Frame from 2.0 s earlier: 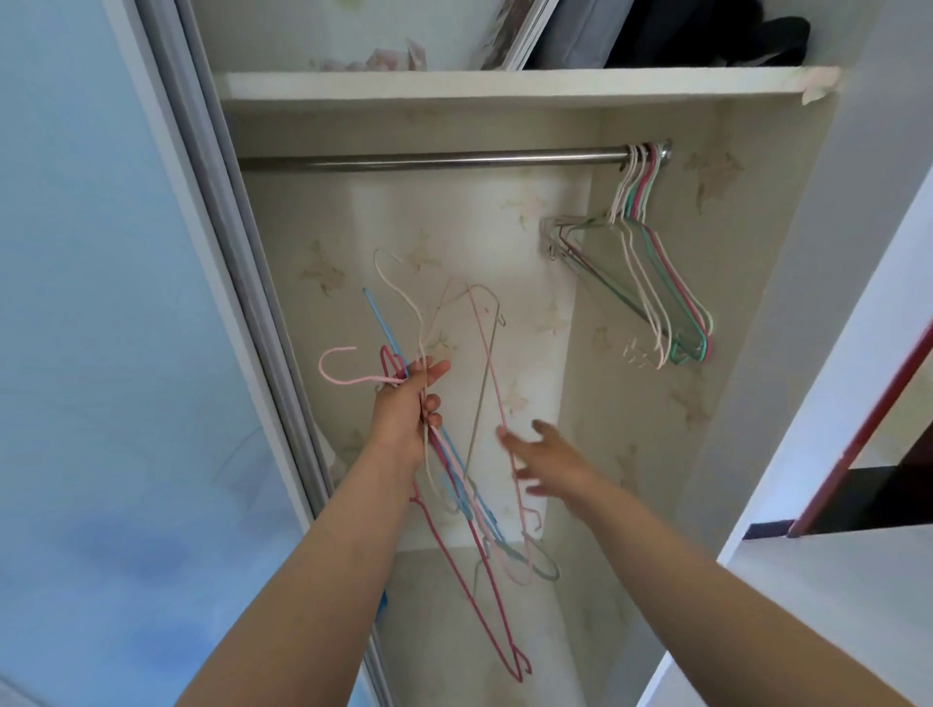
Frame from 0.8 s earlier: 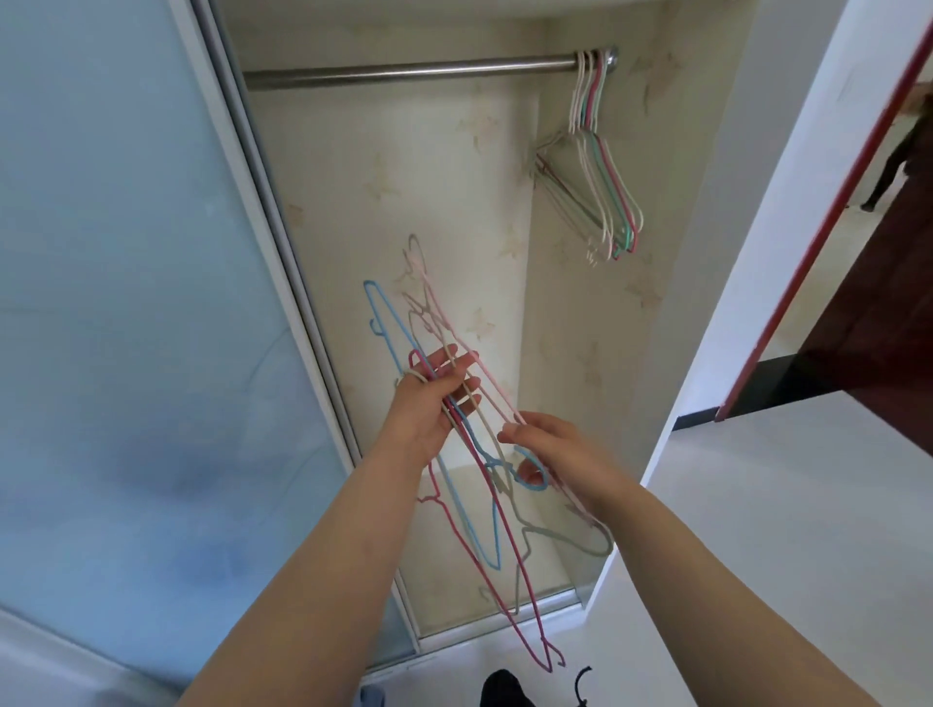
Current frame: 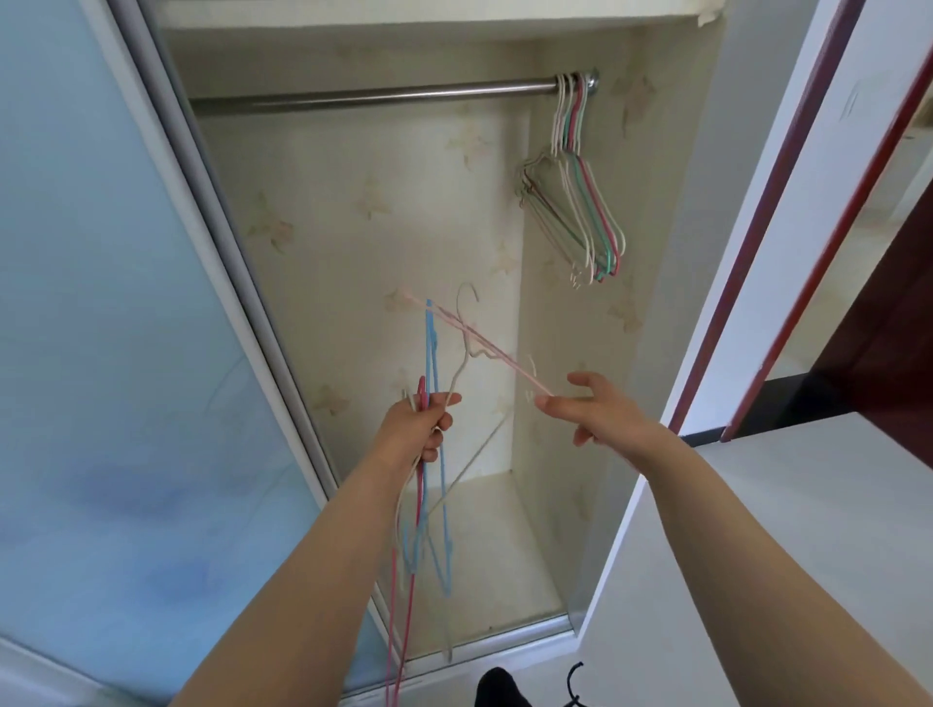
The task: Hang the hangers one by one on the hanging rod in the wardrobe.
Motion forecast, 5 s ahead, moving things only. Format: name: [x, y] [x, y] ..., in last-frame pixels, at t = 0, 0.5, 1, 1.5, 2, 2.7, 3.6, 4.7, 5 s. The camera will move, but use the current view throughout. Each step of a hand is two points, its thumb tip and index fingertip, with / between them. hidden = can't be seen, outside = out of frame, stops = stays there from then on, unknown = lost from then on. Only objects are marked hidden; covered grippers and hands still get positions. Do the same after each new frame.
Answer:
light pink wire hanger: [484, 344] [537, 302] [536, 219] [536, 198] [490, 170] stops
cream wire hanger: [459, 415] [473, 407] [439, 322] [430, 265] [428, 270] [428, 262] [477, 264] [457, 273] [462, 312]
blue wire hanger: [434, 452] [430, 434] [413, 380] [421, 325] [435, 338] [433, 340] [420, 299] [411, 353] [427, 355]
pale gray-green wire hanger: [423, 539] [413, 542] [437, 450] [444, 400] [458, 406] [434, 394] [424, 368] [431, 407] [429, 419]
red wire hanger: [410, 547] [402, 536] [433, 462] [434, 396] [456, 406] [437, 400] [418, 368] [437, 418] [441, 430]
left hand: [443, 401]/[460, 398] [448, 404]/[456, 409] [421, 333]/[429, 320] [434, 270]/[434, 265] [444, 274]/[438, 272] [440, 266]/[447, 255] [416, 247]/[425, 257] [392, 304]/[395, 291] [388, 311]/[402, 301]
right hand: [536, 394]/[561, 375] [552, 346]/[565, 350] [542, 238]/[543, 263] [539, 198]/[542, 234] [476, 261]/[498, 244] [479, 303]/[470, 317] [464, 313]/[470, 325] [504, 335]/[486, 328] [535, 364]/[520, 368]

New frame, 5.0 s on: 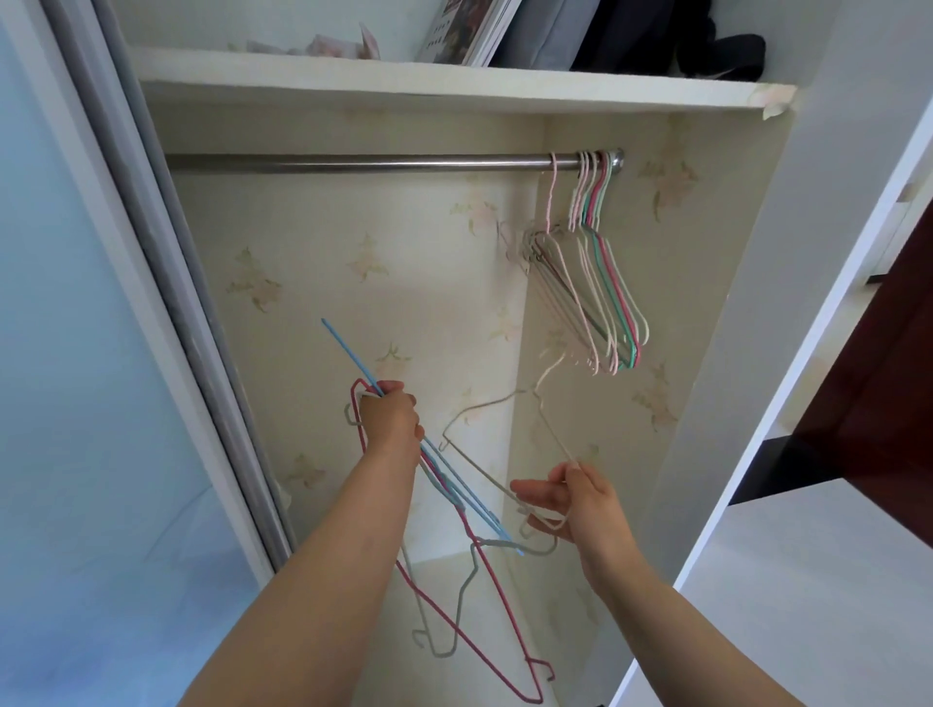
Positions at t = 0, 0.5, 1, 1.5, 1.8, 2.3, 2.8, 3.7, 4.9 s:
light pink wire hanger: [557, 289] [557, 289] [557, 289] [581, 279] [587, 290] stops
cream wire hanger: [510, 445] [478, 414] [503, 262] [569, 286] [578, 293] stops
blue wire hanger: [430, 445] [400, 442] [418, 385] [415, 373] [437, 401] [456, 410] [535, 287] [571, 292] [571, 292]
pale gray-green wire hanger: [434, 532] [403, 525] [419, 464] [431, 451] [451, 477] [459, 499] [413, 499] [438, 525] [444, 502]
red wire hanger: [449, 547] [399, 525] [423, 479] [428, 454] [456, 492] [467, 506] [398, 513] [444, 563] [466, 502]
left hand: [389, 397]/[406, 387] [408, 393]/[423, 386] [432, 351]/[452, 354] [435, 330]/[452, 325] [436, 334]/[454, 331] [398, 359]/[411, 355] [460, 399]/[455, 387] [429, 373]/[467, 402] [448, 541]/[441, 551]
right hand: [567, 473]/[551, 479] [542, 418]/[534, 431] [550, 282]/[540, 298] [616, 342]/[620, 339] [541, 503]/[514, 457] [556, 461]/[555, 518] [582, 322]/[562, 363] [578, 386]/[600, 406] [586, 499]/[571, 511]

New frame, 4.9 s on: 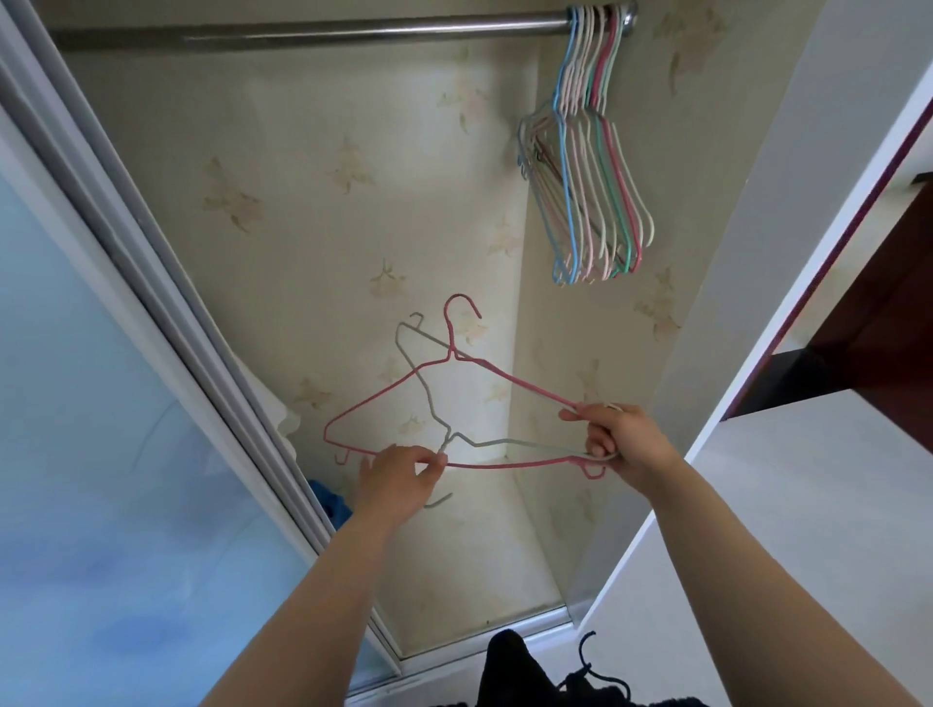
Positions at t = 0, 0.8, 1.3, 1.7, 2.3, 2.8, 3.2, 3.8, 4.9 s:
pale gray-green wire hanger: [437, 415] [510, 464] [594, 488] [568, 525] [474, 439] [499, 421] [513, 389] [485, 160] [561, 188]
red wire hanger: [459, 415] [499, 447] [494, 447] [488, 439] [440, 397] [450, 427] [369, 410] [398, 312] [470, 198]
left hand: [443, 451]/[438, 462] [447, 464]/[425, 481] [443, 437]/[408, 460] [472, 434]/[457, 442] [442, 311]/[444, 315] [402, 288]/[424, 306] [331, 307]/[348, 301] [315, 230]/[332, 217] [356, 264]/[365, 259]
right hand: [579, 409]/[564, 420] [608, 371]/[574, 395] [589, 375]/[591, 403] [555, 389]/[565, 401] [515, 521]/[563, 429] [617, 524]/[615, 479] [579, 492]/[579, 498] [521, 174]/[492, 232] [559, 234]/[539, 196]

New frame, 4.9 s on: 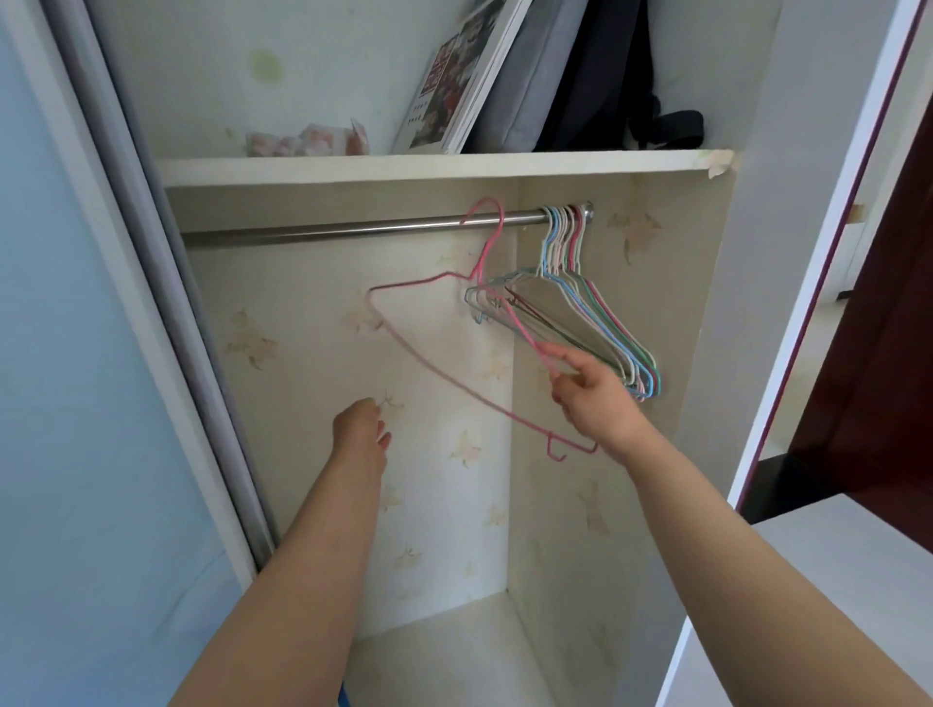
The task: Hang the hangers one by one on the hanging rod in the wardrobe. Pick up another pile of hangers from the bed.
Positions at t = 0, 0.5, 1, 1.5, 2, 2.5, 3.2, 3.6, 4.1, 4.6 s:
red wire hanger: [481, 350] [537, 334] [566, 348] [572, 344] hidden hidden hidden hidden hidden hidden
left hand: [375, 403]/[382, 397] [464, 394]/[472, 397] [551, 486]/[564, 490] [766, 689]/outside outside unknown
right hand: [557, 375]/[537, 346] [588, 335]/[563, 308] [629, 422]/[625, 411] [816, 701]/outside outside unknown

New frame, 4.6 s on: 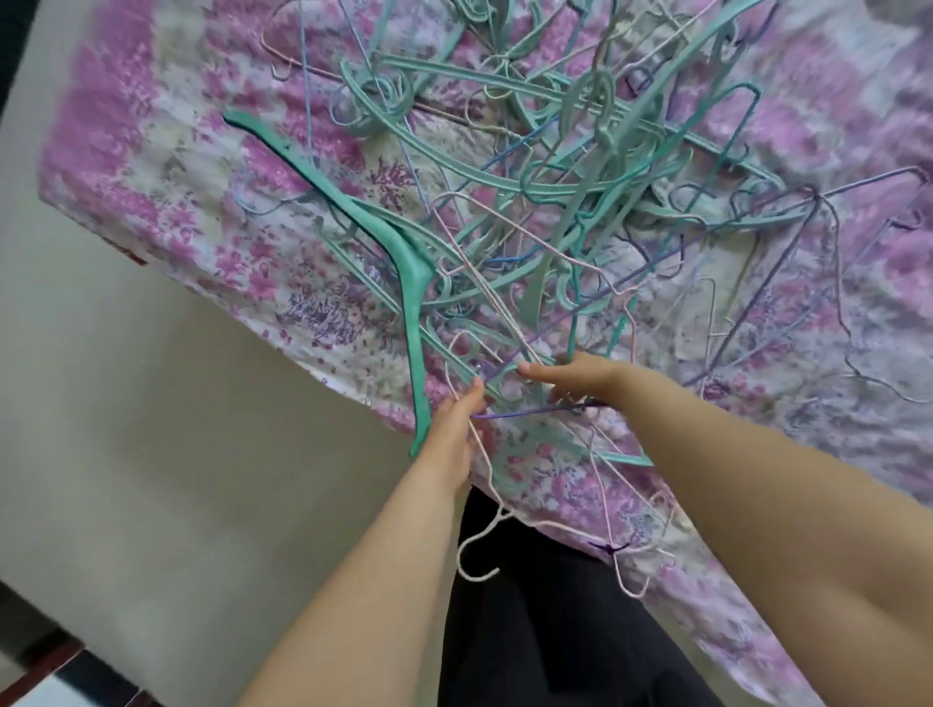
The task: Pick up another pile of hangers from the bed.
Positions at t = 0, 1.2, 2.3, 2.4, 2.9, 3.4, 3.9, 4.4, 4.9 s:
bunch of mostly green hangers: [510, 262] [471, 244] [436, 320] [414, 329] [364, 250] [462, 242] [415, 285] [217, 74] [329, 108]
white wire hanger: [536, 481] outside outside outside outside hidden hidden hidden hidden
purple wire hanger: [641, 350] [707, 419] [559, 563] [597, 537] [824, 261] [544, 358] [521, 282] hidden hidden
left hand: [482, 371]/[479, 387] [321, 448]/[379, 425] [399, 578]/[389, 639] unknown
right hand: [509, 366]/[544, 382] [491, 491]/[532, 512] [518, 655]/[489, 618] [565, 607]/[519, 530] unknown

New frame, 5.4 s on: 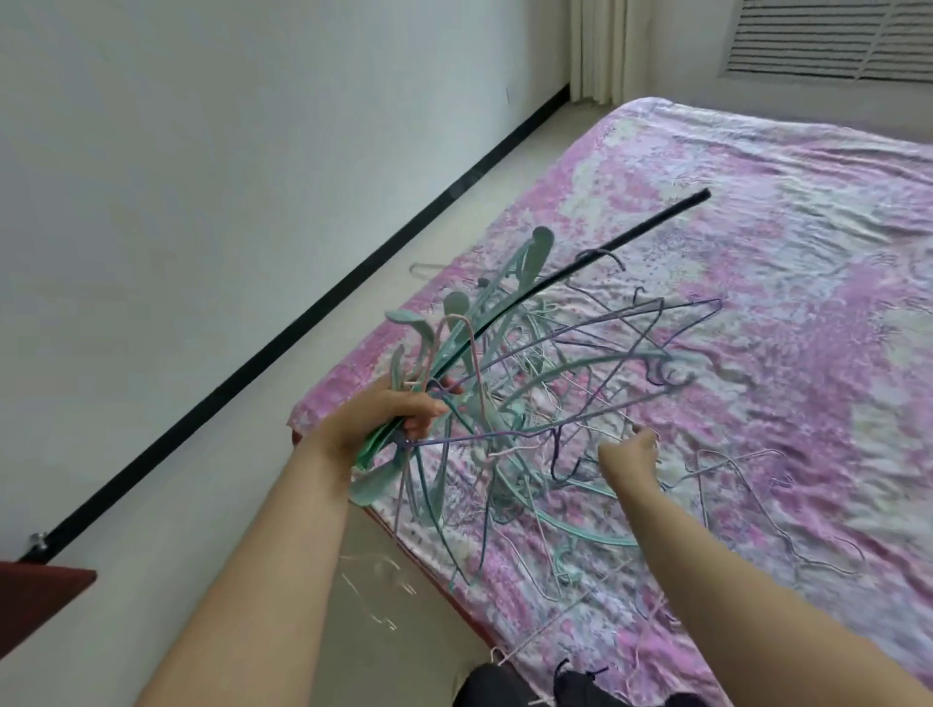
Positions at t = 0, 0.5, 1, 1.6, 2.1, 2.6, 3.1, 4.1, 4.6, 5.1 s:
bunch of mostly green hangers: [474, 379] [455, 361] [456, 307] [466, 308] [507, 404] [497, 429] [477, 438] [331, 394] [303, 416] [262, 385]
purple wire hanger: [547, 379] [533, 349] [544, 257] [540, 240] hidden hidden hidden [574, 390] [608, 402] hidden
left hand: [447, 413]/[446, 421] [423, 380]/[434, 373] [442, 306]/[447, 294] [456, 297]/[459, 291] [529, 413]/[520, 424] [512, 448]/[510, 443] [423, 476]/[432, 451] [191, 398]/[234, 394] [169, 411]/[190, 419] [154, 379]/[161, 400]
right hand: [606, 451]/[634, 432] [606, 373]/[622, 357] [502, 546]/[498, 487] [518, 507]/[530, 516] [492, 457]/[526, 468] [493, 424]/[498, 394] [585, 412]/[601, 406] [540, 418]/[540, 442] [598, 418]/[598, 421] [487, 448]/[540, 397]

